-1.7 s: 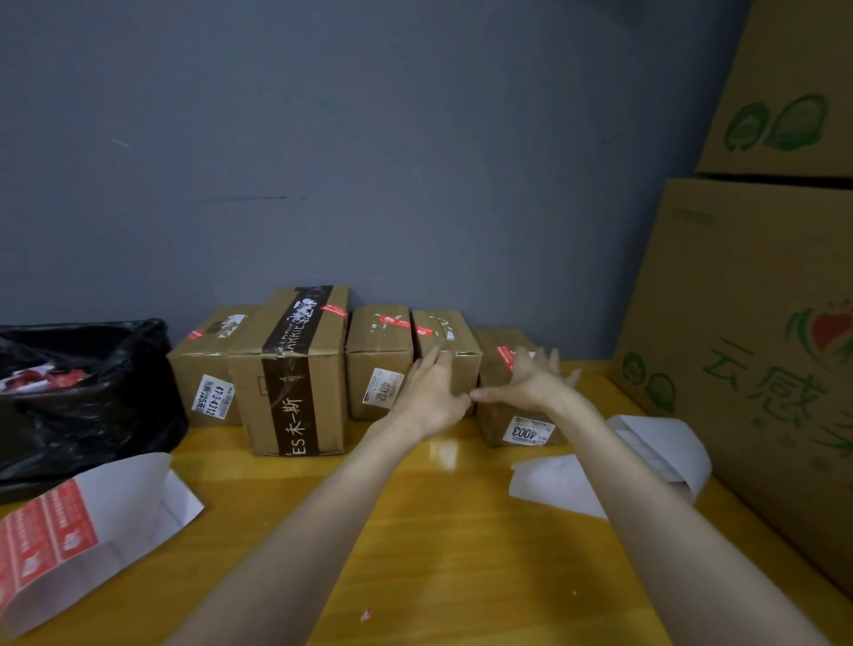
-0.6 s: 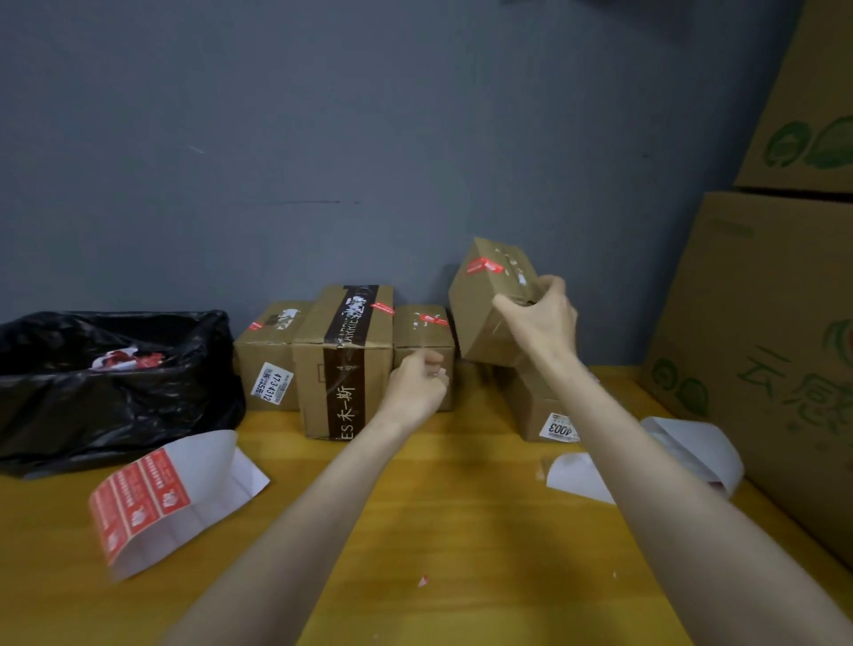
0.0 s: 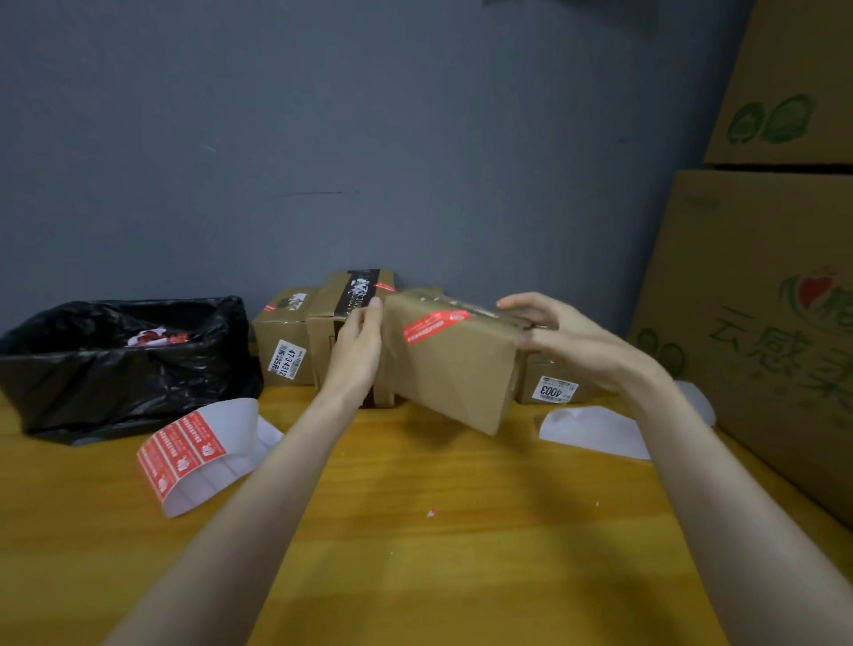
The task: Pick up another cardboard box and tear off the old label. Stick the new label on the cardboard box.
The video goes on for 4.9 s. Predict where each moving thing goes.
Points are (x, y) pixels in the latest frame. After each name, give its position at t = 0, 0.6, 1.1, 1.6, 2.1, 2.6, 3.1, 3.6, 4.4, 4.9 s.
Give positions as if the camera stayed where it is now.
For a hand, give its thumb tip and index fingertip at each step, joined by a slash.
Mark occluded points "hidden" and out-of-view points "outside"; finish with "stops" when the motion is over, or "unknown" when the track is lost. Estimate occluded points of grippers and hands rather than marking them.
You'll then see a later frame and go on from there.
small cardboard box with white shipping label: (450, 360) (414, 427) (416, 421) (416, 426) stops
red sticker label: (435, 324) (404, 417) stops
left hand: (373, 294)/(385, 304) (384, 360)/(381, 360) (392, 361)/(396, 355) (417, 382)/(421, 383) (430, 382)/(431, 388) (414, 382)/(426, 376) (425, 381)/(429, 382) (413, 385)/(426, 383) (414, 386)/(427, 384) (430, 374)/(433, 380)
right hand: (501, 341)/(490, 305) (472, 402)/(445, 358) (422, 373)/(413, 375) (422, 383)/(422, 384) (431, 385)/(427, 387) (427, 385)/(428, 394) (436, 380)/(429, 376) (429, 382)/(425, 391) (425, 387)/(425, 390) (442, 381)/(432, 374)

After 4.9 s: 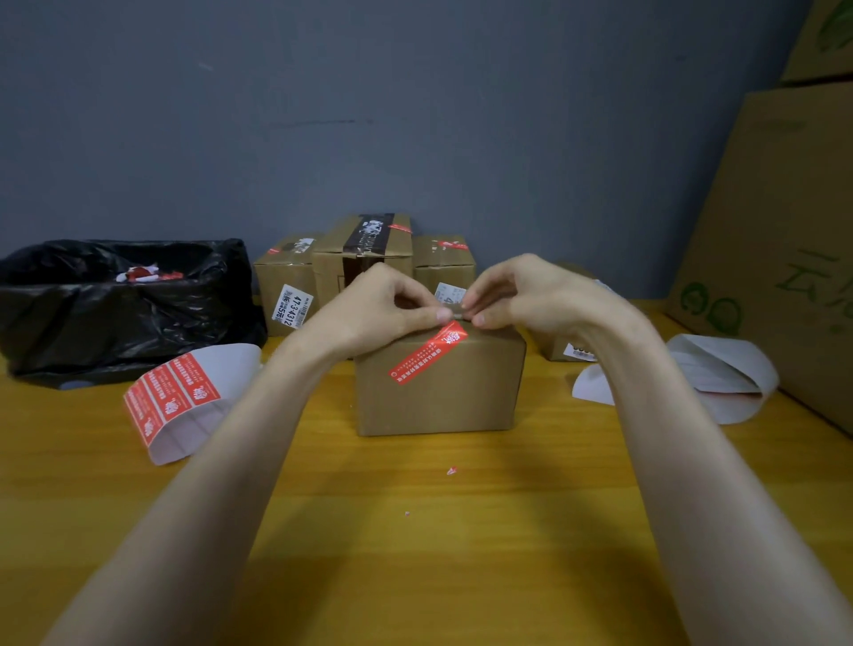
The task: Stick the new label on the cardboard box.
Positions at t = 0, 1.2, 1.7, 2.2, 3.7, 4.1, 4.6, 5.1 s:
red sticker label: (428, 353) (428, 353) (429, 352) (426, 354) (422, 362) (425, 365) (429, 371) (451, 335)
left hand: (453, 312)/(457, 320) (437, 330)/(457, 309) (437, 328)/(454, 310) (433, 337)/(454, 314) (415, 338)/(442, 312) (415, 339)/(442, 311) (414, 341)/(442, 312) (448, 275)/(453, 279)
right hand: (467, 322)/(455, 313) (451, 327)/(456, 336) (454, 338)/(457, 325) (446, 333)/(458, 330) (439, 373)/(465, 369) (441, 380)/(464, 372) (445, 383)/(468, 375) (456, 328)/(471, 315)

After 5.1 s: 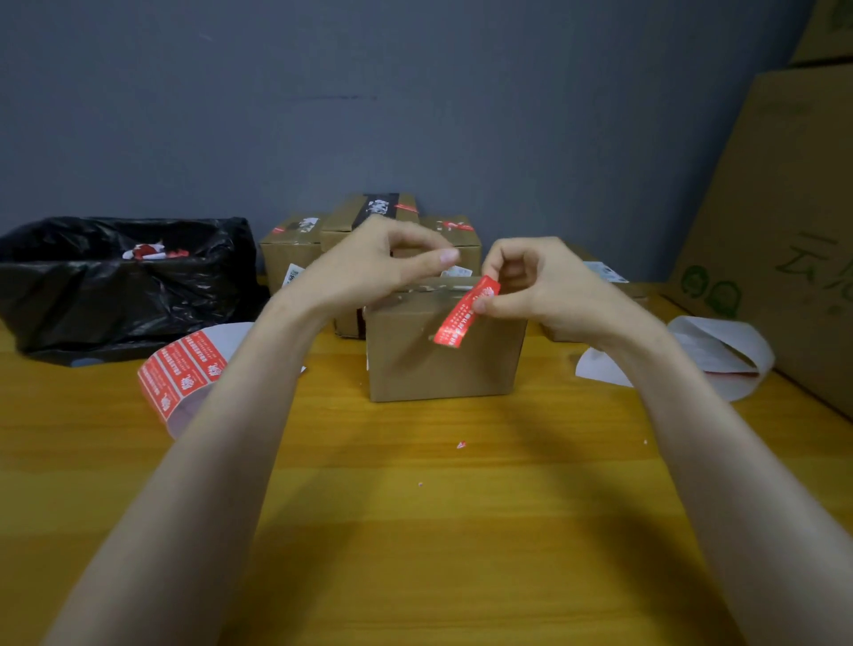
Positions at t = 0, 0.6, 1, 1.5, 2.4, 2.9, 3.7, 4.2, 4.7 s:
red sticker label: (464, 313) (458, 298) (465, 243) (452, 254) (474, 247) (491, 246) (463, 254) (454, 263) (454, 269)
left hand: (462, 253)/(465, 258) (473, 262)/(472, 258) (471, 220)/(463, 204) (439, 217)/(437, 213) (432, 262)/(429, 263) (441, 320)/(430, 270) (434, 240)/(427, 247) (415, 253)/(414, 258) (413, 265)/(414, 260)
right hand: (468, 307)/(484, 293) (453, 299)/(461, 279) (455, 295)/(456, 284) (452, 290)/(456, 275) (494, 248)/(516, 223) (496, 246)/(508, 247) (485, 245)/(496, 251) (486, 253)/(492, 257) (486, 267)/(487, 265)

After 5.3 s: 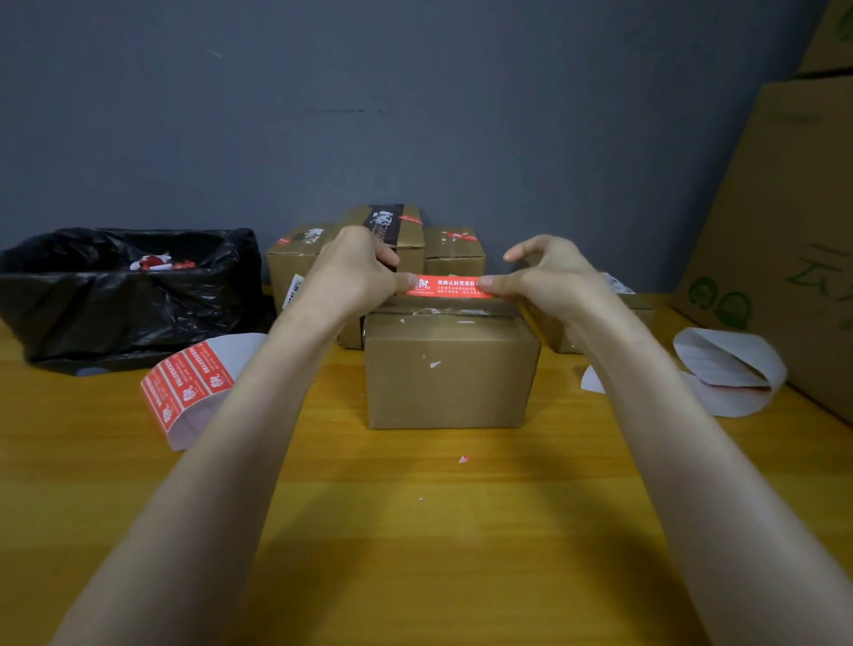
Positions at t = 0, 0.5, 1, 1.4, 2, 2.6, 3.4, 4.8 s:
small cardboard box with white shipping label: (450, 364) (450, 364) (450, 364) (450, 364) (450, 364) (450, 364) (450, 364) (452, 337)
red sticker label: (448, 286) (451, 306) stops
left hand: (419, 271)/(400, 261) (424, 295)/(407, 277) (420, 297)/(403, 279) (417, 303)/(407, 283) (426, 279)/(393, 281) (431, 283)/(395, 281) (408, 310)/(398, 294) (385, 244)/(377, 278)
right hand: (474, 272)/(498, 249) (470, 290)/(497, 264) (464, 299)/(491, 270) (464, 301)/(491, 274) (460, 282)/(495, 279) (464, 288)/(490, 286) (472, 311)/(490, 291) (524, 246)/(525, 290)

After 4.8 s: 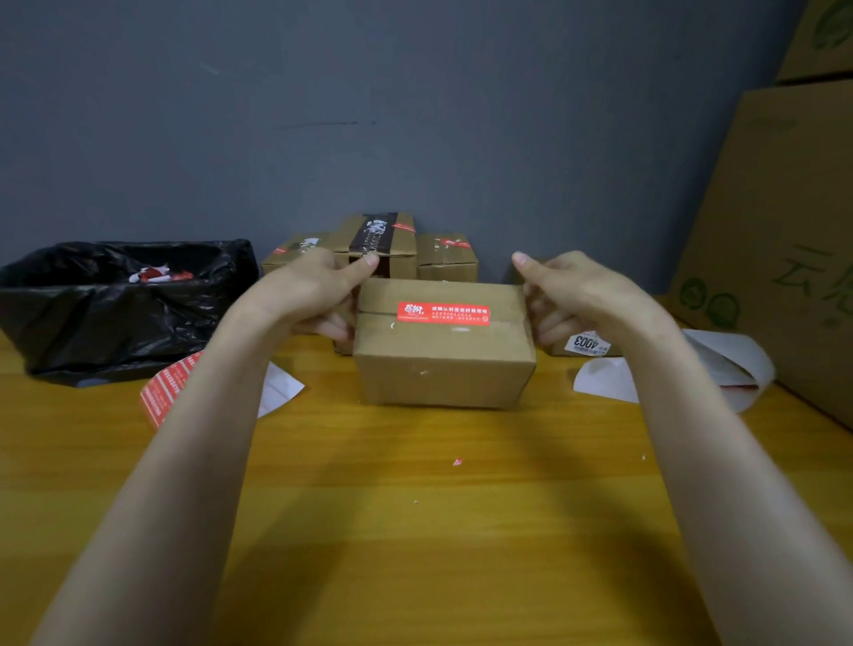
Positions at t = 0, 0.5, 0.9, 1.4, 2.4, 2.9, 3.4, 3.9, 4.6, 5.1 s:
small cardboard box with white shipping label: (444, 342) (445, 348) (442, 345) (441, 355) (440, 366) stops
red sticker label: (443, 314) (443, 376) hidden hidden hidden hidden hidden hidden hidden hidden
red sticker label: hidden (457, 292) (456, 308) (448, 338) (445, 346) stops
left hand: (377, 253)/(371, 286) (395, 304)/(366, 281) (390, 340)/(381, 274) (414, 342)/(400, 286) (396, 343)/(412, 294) (396, 344)/(412, 297) (407, 297)/(422, 296) (430, 311)/(418, 325) (398, 310)/(411, 314) (395, 313)/(410, 315)
right hand: (512, 253)/(515, 295) (493, 295)/(509, 297) (491, 321)/(495, 295) (505, 318)/(495, 308) (416, 314)/(407, 310) (415, 312)/(413, 316) (438, 299)/(424, 289) (436, 304)/(418, 312) (406, 313)/(406, 316) (420, 304)/(421, 310)

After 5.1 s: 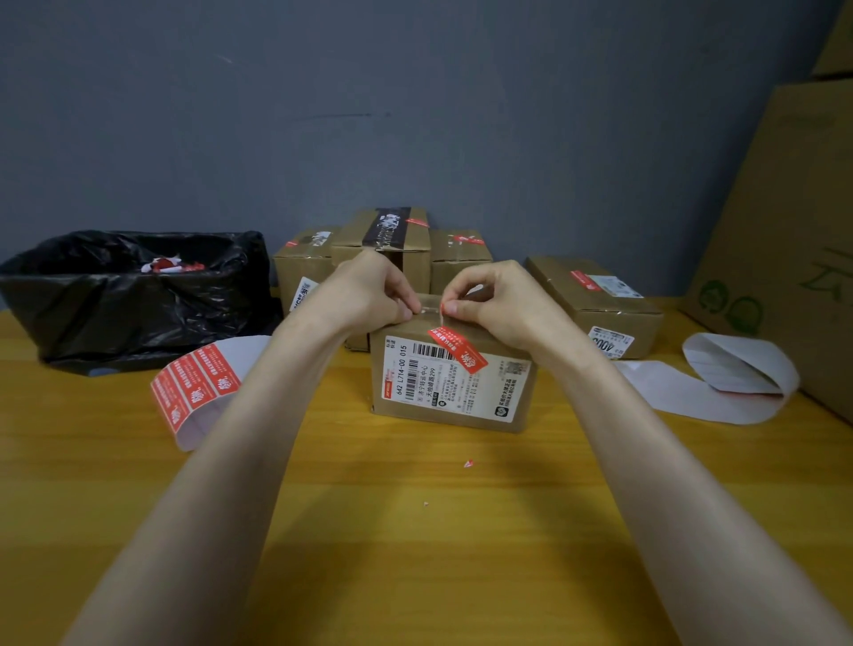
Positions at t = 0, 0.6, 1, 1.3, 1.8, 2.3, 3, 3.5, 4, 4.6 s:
small cardboard box with white shipping label: (453, 366) (451, 366) (451, 366) (457, 365) (459, 362) (465, 363) (460, 394) stops
red sticker label: (457, 348) (457, 349) (463, 349) (472, 342) (476, 338) (486, 317) (484, 314) (477, 271) (460, 277) (467, 291)
small red sticker scrap: hidden hidden (430, 265) (459, 258) (483, 253) (499, 237) (513, 263) (500, 230) (496, 218) (507, 185)
left hand: (409, 310)/(424, 312) (409, 310)/(424, 310) (431, 330)/(430, 304) (440, 327)/(450, 293) (437, 319)/(447, 292) (458, 300)/(452, 305) (446, 317)/(423, 344) (460, 318)/(428, 275) (458, 295)/(454, 276) (468, 308)/(483, 275)
right hand: (434, 301)/(435, 307) (430, 326)/(444, 299) (446, 331)/(433, 260) (457, 318)/(460, 262) (467, 316)/(481, 261) (474, 287)/(500, 242) (481, 310)/(505, 270) (490, 256)/(498, 232) (498, 233)/(496, 218) (493, 235)/(507, 186)

